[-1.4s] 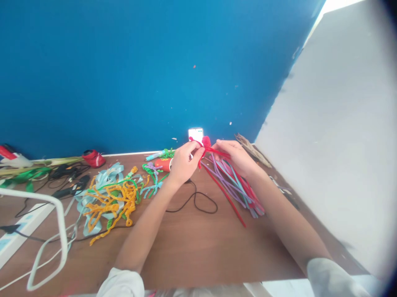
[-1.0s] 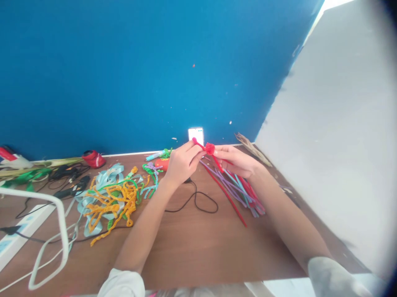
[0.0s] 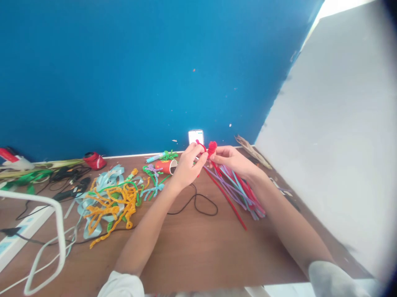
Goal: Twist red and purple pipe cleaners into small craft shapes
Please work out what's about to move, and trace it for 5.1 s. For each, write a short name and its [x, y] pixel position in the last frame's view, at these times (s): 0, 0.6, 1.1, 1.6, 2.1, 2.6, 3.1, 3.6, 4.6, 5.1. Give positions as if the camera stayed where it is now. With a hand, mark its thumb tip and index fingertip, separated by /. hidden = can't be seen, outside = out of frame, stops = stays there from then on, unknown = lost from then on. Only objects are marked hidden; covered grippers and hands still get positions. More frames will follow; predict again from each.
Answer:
red pipe cleaner figure: [211, 153] [203, 153] [209, 153] [202, 157] [203, 150] [205, 150] [201, 157] [203, 150] [201, 157] [202, 151]
right hand: [210, 158]/[210, 163] [207, 156]/[207, 159] [210, 157]/[212, 161] [208, 160]/[209, 166] [208, 152]/[207, 161] [208, 155]/[207, 155] [209, 158]/[207, 160] [207, 148]/[206, 158] [208, 159]/[203, 161] [207, 150]/[208, 160]

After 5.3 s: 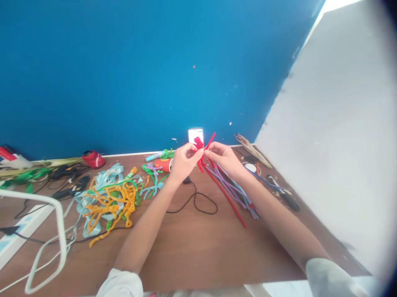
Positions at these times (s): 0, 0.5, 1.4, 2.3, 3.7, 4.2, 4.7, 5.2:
red pipe cleaner figure: [202, 149] [199, 158] [199, 153] [200, 147] [198, 145] [204, 148] [207, 148] [209, 149]
left hand: [205, 150]/[197, 156] [202, 154]/[197, 159] [202, 151]/[195, 157] [202, 150]/[197, 156] [200, 146]/[196, 151] [204, 153]/[204, 155] [204, 154]/[203, 153] [196, 151]/[197, 150]
right hand: [204, 151]/[207, 154] [207, 162]/[201, 161] [204, 155]/[203, 155] [210, 150]/[211, 148] [213, 145]/[213, 147] [206, 152]/[205, 153] [209, 148]/[211, 150] [210, 148]/[214, 152]

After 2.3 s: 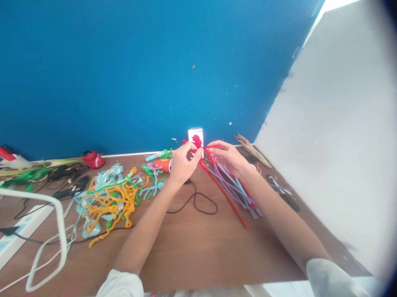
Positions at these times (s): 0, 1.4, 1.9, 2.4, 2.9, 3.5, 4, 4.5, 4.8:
red pipe cleaner figure: [200, 148] [198, 145] [204, 148] stops
left hand: [202, 150]/[197, 156] [200, 146]/[196, 151] [204, 153]/[204, 155] [204, 154]/[203, 153] [196, 151]/[197, 150] [195, 151]/[196, 151] [194, 153]/[198, 149] [199, 152]/[197, 159] [202, 158]/[201, 163]

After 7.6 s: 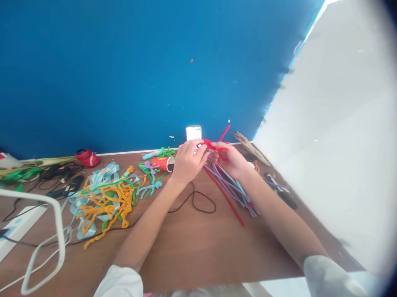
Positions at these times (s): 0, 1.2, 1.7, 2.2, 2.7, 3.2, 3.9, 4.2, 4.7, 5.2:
red pipe cleaner figure: [211, 147] [202, 160] [212, 143] [208, 146] [209, 147] [206, 147] [210, 144] [206, 147] [199, 156] [205, 149]
left hand: [207, 154]/[205, 147] [203, 166]/[194, 174] [206, 157]/[206, 150] [200, 146]/[197, 156] [202, 144]/[201, 149] [200, 146]/[197, 157] [206, 151]/[204, 152] [200, 148]/[199, 152] [198, 146]/[194, 156] [199, 147]/[197, 155]
right hand: [211, 144]/[214, 148] [204, 163]/[203, 164] [212, 142]/[213, 149] [207, 145]/[207, 152] [209, 150]/[210, 152] [206, 148]/[204, 153] [210, 144]/[210, 151] [205, 148]/[206, 154] [205, 158]/[202, 157] [204, 151]/[205, 156]

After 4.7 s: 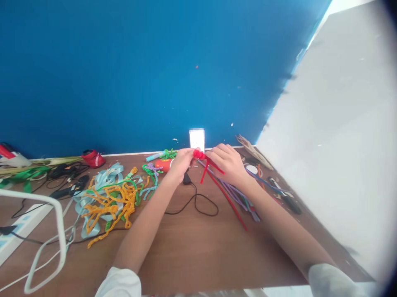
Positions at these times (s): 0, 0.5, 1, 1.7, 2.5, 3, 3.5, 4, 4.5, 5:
red pipe cleaner figure: [203, 158] [209, 152] [203, 159] [210, 151] [210, 150] [206, 155] [209, 149] [212, 149] stops
right hand: [208, 160]/[206, 159] [208, 153]/[209, 158] [210, 162]/[205, 162] [210, 155]/[209, 158] [210, 151]/[208, 157] [209, 160]/[207, 161] [209, 152]/[208, 157] [212, 153]/[210, 154] [210, 152]/[209, 155] [214, 154]/[211, 155]

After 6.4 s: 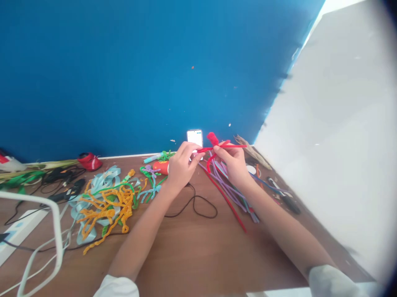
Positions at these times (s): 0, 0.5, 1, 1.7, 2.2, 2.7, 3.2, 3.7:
red pipe cleaner figure: [215, 145] [208, 152] [215, 146] [205, 159] [216, 146] [214, 147] [212, 154] [219, 146]
left hand: [204, 155]/[202, 151] [199, 151]/[196, 160] [205, 153]/[201, 152] [197, 151]/[194, 160] [200, 152]/[200, 154] [201, 156]/[201, 155] [203, 154]/[197, 163] [208, 161]/[207, 158]
right hand: [215, 147]/[215, 154] [208, 158]/[209, 162] [214, 148]/[214, 152] [208, 163]/[205, 162] [214, 148]/[216, 155] [214, 148]/[214, 154] [213, 161]/[212, 161] [218, 148]/[220, 156]

